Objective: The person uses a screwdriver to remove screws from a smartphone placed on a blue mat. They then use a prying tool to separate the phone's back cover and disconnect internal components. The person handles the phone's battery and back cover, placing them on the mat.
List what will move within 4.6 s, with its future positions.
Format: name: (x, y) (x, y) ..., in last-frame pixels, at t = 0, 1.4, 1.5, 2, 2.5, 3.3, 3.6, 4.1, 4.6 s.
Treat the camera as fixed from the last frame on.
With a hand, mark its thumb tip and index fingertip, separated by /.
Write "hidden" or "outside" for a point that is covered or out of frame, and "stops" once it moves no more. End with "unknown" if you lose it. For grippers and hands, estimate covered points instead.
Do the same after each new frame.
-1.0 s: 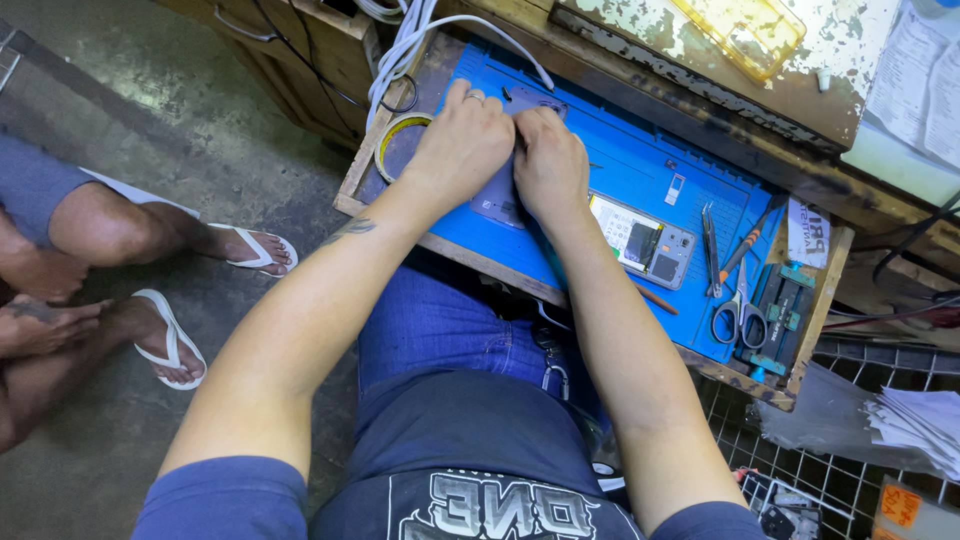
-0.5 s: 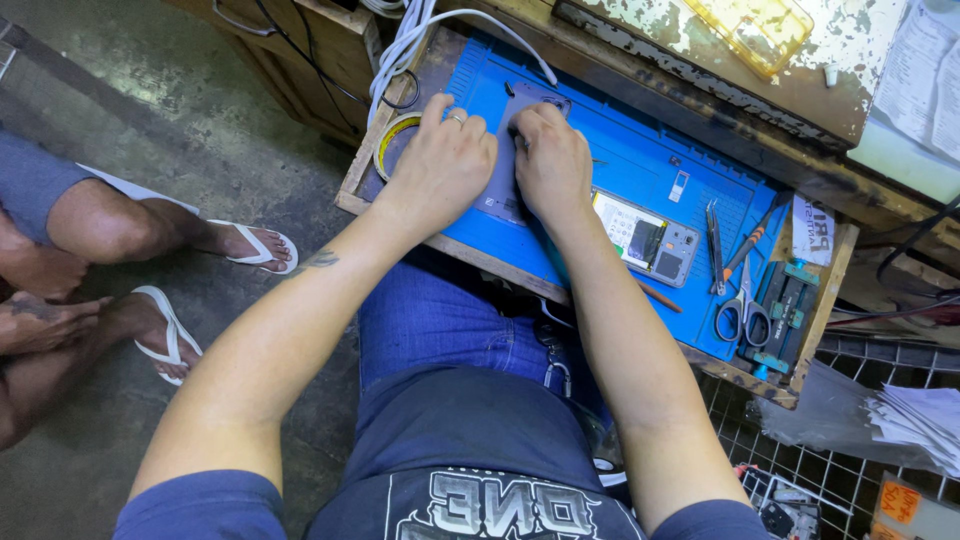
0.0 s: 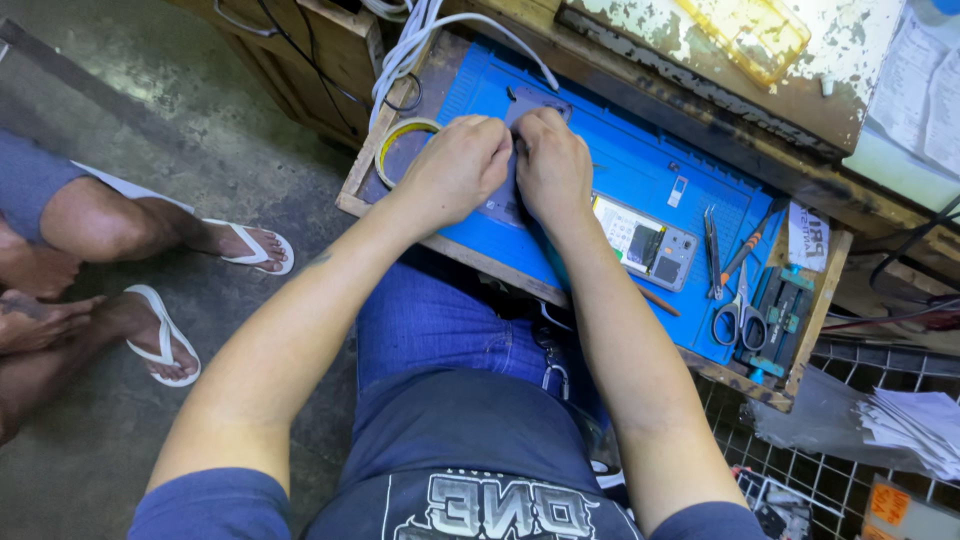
thin metal prying tool: hidden (584, 165) (589, 167) (593, 163) (589, 149) (577, 129) hidden hidden hidden
left hand: (505, 154)/(498, 149) (371, 292)/(364, 287) (370, 292)/(364, 286) (378, 292)/(362, 277) (420, 231)/(414, 222) (465, 251)/(460, 230) (495, 255)/(487, 205) (587, 496)/(598, 495) (525, 103)/(522, 99)
right hand: (526, 144)/(519, 132) (499, 163)/(497, 147) (500, 166)/(496, 148) (503, 164)/(500, 155) (502, 153)/(501, 155) (504, 161)/(505, 153) (513, 156)/(522, 151) (646, 188)/(646, 178) (704, 217)/(698, 202)

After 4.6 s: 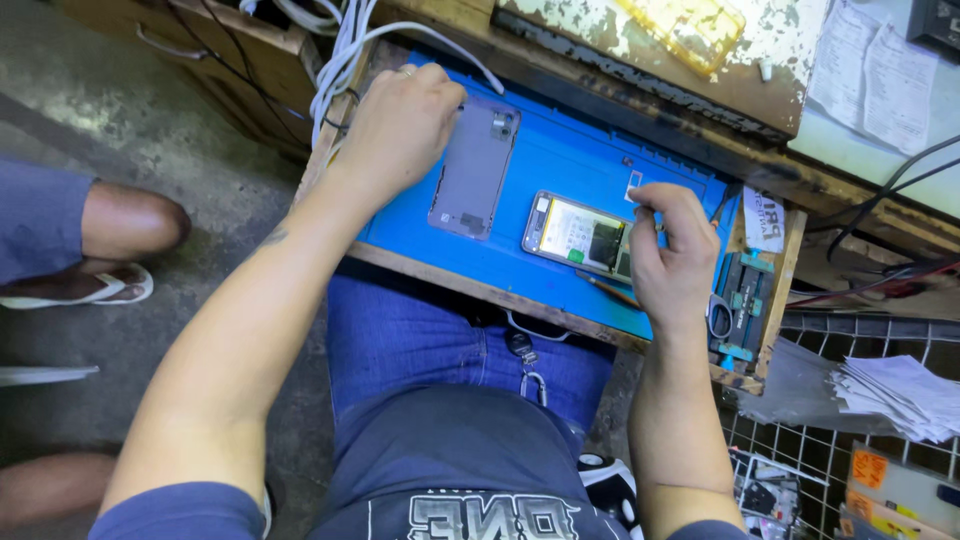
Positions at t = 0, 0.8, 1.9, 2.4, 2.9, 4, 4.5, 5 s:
purple phone back cover: (474, 166) (474, 166) (474, 166) (468, 206) (472, 201) (489, 200) (484, 202) (482, 191)
thin metal prying tool: hidden (647, 231) (619, 213) (536, 149) (634, 138) hidden (569, 158) (588, 167)
left hand: (459, 110)/(456, 106) (469, 85)/(458, 93) (499, 178)/(496, 110) (501, 169)/(519, 112) (509, 150)/(505, 135) (517, 141)/(515, 126) stops
right hand: (647, 209)/(639, 195) (635, 219)/(633, 206) (601, 203)/(600, 189) (522, 144)/(522, 132) (529, 147)/(535, 143) (539, 130)/(548, 125) (561, 134)/(565, 128) (572, 150)/(576, 146)

